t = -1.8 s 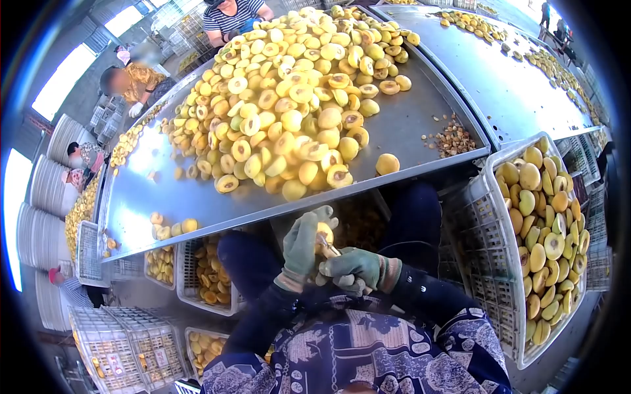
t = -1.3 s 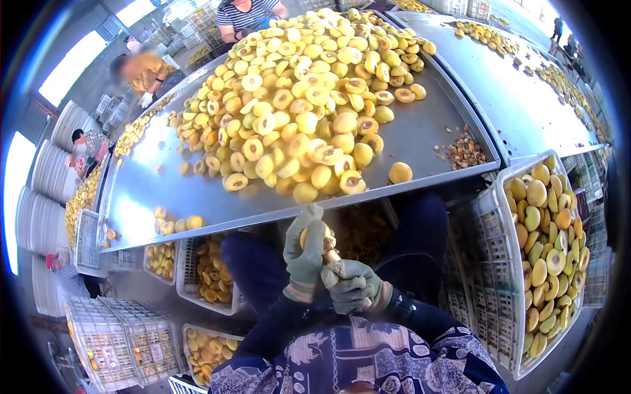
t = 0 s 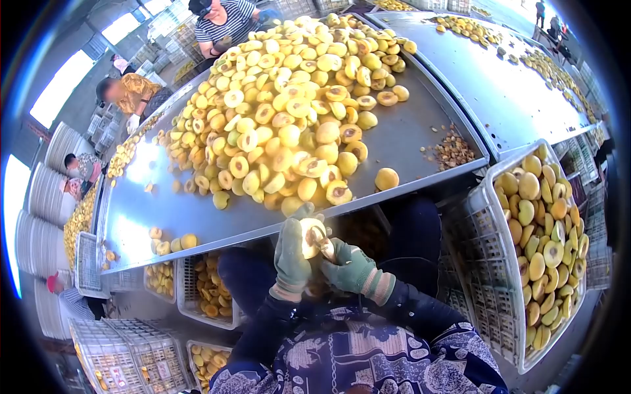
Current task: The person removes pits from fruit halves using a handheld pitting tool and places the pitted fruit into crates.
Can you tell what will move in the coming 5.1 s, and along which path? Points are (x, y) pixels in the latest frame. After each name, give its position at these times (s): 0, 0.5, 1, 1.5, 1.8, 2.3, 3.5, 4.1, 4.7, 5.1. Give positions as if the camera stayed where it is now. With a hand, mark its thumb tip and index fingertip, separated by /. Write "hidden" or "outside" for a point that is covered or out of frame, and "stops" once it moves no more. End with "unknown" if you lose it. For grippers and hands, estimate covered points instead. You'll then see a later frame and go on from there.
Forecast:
metal pitting tool: (326, 247) (339, 265) (338, 271) (335, 249) (333, 238) (316, 243) (344, 243) (335, 262) (329, 268) (323, 270)
yellow peach half: (311, 237) (327, 255) (331, 252) (240, 241) hidden hidden hidden hidden hidden hidden
yellow peach half: hidden hidden hidden hidden hidden (255, 209) (325, 260) (315, 252) (314, 258) (313, 260)
left hand: (295, 224)/(309, 212) (322, 232)/(336, 232) (319, 240)/(330, 229) (235, 231)/(228, 222) (230, 208)/(215, 193) (247, 208)/(249, 200) (311, 241)/(330, 233) (292, 237)/(316, 225) (295, 244)/(312, 230) (291, 247)/(302, 233)
right hand: (316, 260)/(317, 260) (331, 284)/(327, 281) (337, 289)/(330, 303) (335, 265)/(323, 275) (323, 249)/(320, 258) (307, 259)/(307, 263) (333, 254)/(330, 249) (325, 271)/(327, 264) (319, 282)/(316, 273) (316, 283)/(312, 274)

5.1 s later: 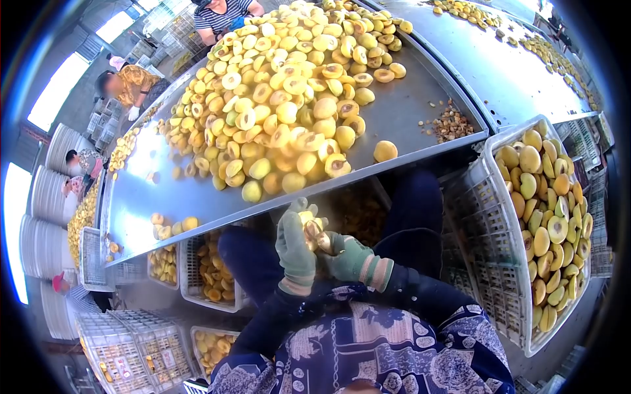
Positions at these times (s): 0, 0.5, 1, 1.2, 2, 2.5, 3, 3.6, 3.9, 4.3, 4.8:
metal pitting tool: (322, 241) (322, 245) (328, 251) (326, 253) (291, 248) (335, 224) (324, 223) (348, 197) (331, 212) (326, 218) (330, 223)
yellow peach half: (311, 230) (310, 231) (315, 234) (315, 235) (268, 228) hidden hidden hidden hidden hidden hidden
white plastic crate of peach halves: (211, 271) (211, 271) (211, 271) (211, 271) (211, 271) (211, 271) (209, 272) (211, 285) (216, 275) stops
left hand: (288, 216)/(300, 202) (289, 219)/(299, 206) (300, 217)/(313, 210) (299, 220)/(311, 211) (252, 219)/(250, 204) (214, 267)/(210, 268) (249, 293)/(246, 289) (259, 309)/(256, 307) (229, 289)/(229, 287) (231, 289)/(231, 289) (224, 234)/(220, 227)
right hand: (315, 255)/(311, 246) (311, 258)/(308, 253) (324, 271)/(325, 276) (322, 275)/(327, 281) (302, 261)/(292, 280) (332, 230)/(328, 237) (319, 235)/(319, 240) (337, 201)/(339, 208) (327, 223)/(328, 217) (322, 230)/(326, 228) (320, 233)/(326, 235)

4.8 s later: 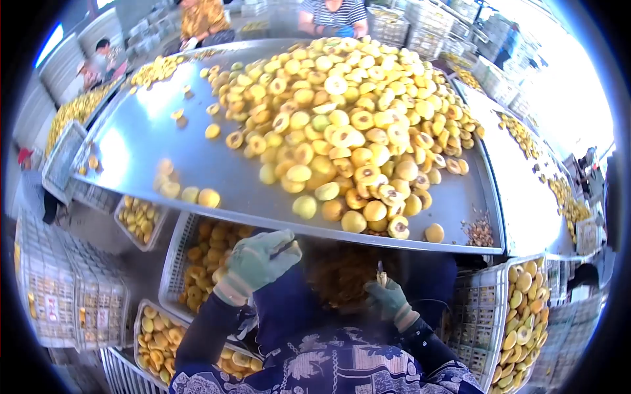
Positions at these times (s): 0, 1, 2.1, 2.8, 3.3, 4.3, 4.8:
metal pitting tool: (382, 277) (390, 280) (404, 296) (388, 300) (400, 303) (412, 293) (387, 262)
greenish-yellow peach half: (305, 207) (373, 258) (389, 278) (377, 280) (380, 284) (379, 271) hidden
left hand: (293, 251)/(289, 239) (378, 254)/(387, 238) (399, 265)/(404, 255) (399, 261)/(398, 258) (395, 268)/(401, 263) (387, 254)/(387, 246) (297, 226)/(295, 216)
right hand: (369, 282)/(372, 285) (380, 291)/(376, 284) (396, 299)/(390, 300) (379, 311)/(373, 320) (395, 319)/(386, 329) (413, 305)/(413, 316) (375, 268)/(367, 276)

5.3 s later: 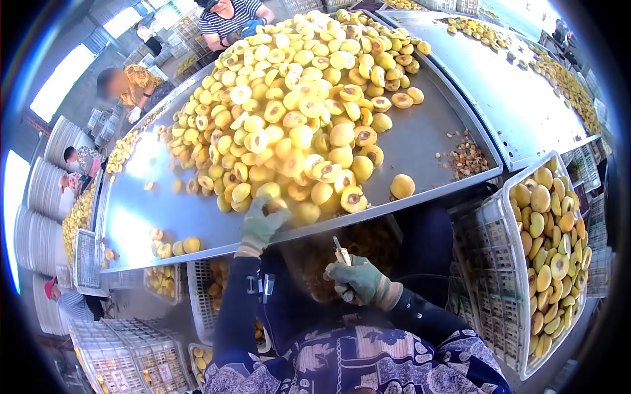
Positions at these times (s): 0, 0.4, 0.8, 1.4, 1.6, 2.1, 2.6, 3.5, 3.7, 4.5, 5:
metal pitting tool: (342, 254) (337, 259) (348, 267) (360, 276) (357, 276) (352, 283) (347, 283) (343, 255) (347, 242) (388, 252) (362, 263)
orange-yellow peach half: (276, 208) (323, 241) (336, 252) (344, 266) (343, 265) (343, 267) (341, 261) hidden hidden hidden hidden
greenish-yellow peach half: (268, 192) (268, 192) (268, 192) (268, 192) (268, 192) (268, 192) (268, 192) (280, 203) (283, 203) (313, 232) (339, 256)
left hand: (280, 211)/(274, 199) (301, 232)/(321, 220) (315, 234)/(337, 226) (338, 237)/(355, 248) (328, 247)/(342, 238) (331, 249)/(345, 242) (333, 246)/(340, 233) (288, 207)/(281, 196) (287, 207)/(278, 195) (365, 266)/(363, 247) (317, 244)/(329, 229)
right hand: (330, 269)/(331, 274) (323, 270)/(321, 267) (338, 279)/(339, 270) (353, 295)/(348, 290) (349, 293)/(344, 292) (340, 299)/(342, 301) (352, 293)/(349, 308) (328, 272)/(329, 278) (333, 245)/(332, 256) (373, 255)/(358, 267) (350, 276)/(348, 267)

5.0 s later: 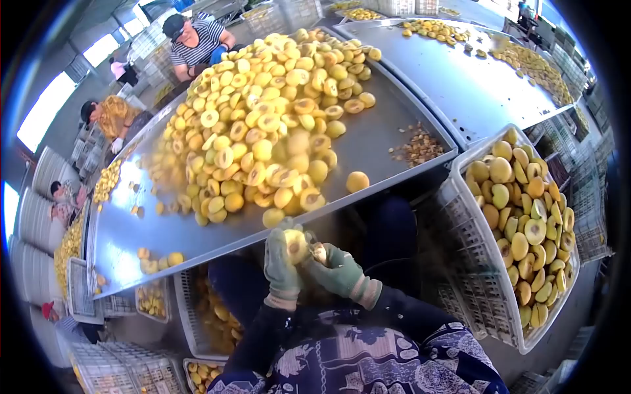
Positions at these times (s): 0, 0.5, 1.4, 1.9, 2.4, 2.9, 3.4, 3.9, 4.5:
metal pitting tool: (317, 250) (308, 263) (308, 268) (312, 270) (306, 273) (299, 271) (296, 276) (303, 277) (289, 269)
greenish-yellow peach half: (295, 245) (298, 252) (299, 255) (304, 262) (302, 261) (297, 260) (296, 259) (298, 259) (274, 258)
left hand: (274, 236)/(285, 223) (279, 237)/(292, 230) (283, 240)/(289, 232) (295, 239)/(305, 239) (288, 242)/(303, 237) (285, 242)/(292, 237) (277, 242)/(285, 235) (283, 241)/(291, 237) (255, 245)/(257, 235)
right hand: (306, 262)/(306, 256) (298, 274)/(301, 269) (299, 279)/(300, 275) (304, 287)/(309, 290) (304, 287)/(304, 304) (300, 281)/(298, 298) (299, 275)/(296, 290) (297, 289)/(301, 287) (293, 279)/(291, 294)

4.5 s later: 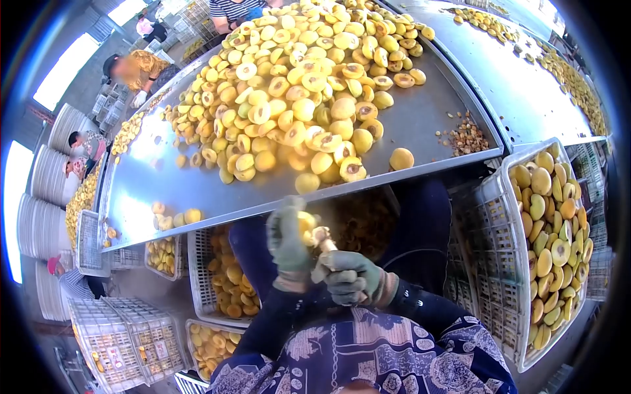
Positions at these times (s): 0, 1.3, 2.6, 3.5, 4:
metal pitting tool: (326, 245) (325, 216) (341, 237) (338, 249) (338, 251)
yellow peach half: (308, 183) (303, 202) (326, 227) (327, 240) (329, 240)
left hand: (289, 213)/(292, 202) (279, 190)/(308, 179) (310, 211)/(322, 197) (317, 214)/(327, 209) (319, 216)/(326, 211)
right hand: (329, 257)/(325, 274) (320, 232)/(322, 229) (329, 255)/(336, 244) (332, 266)/(332, 251) (328, 266)/(327, 260)

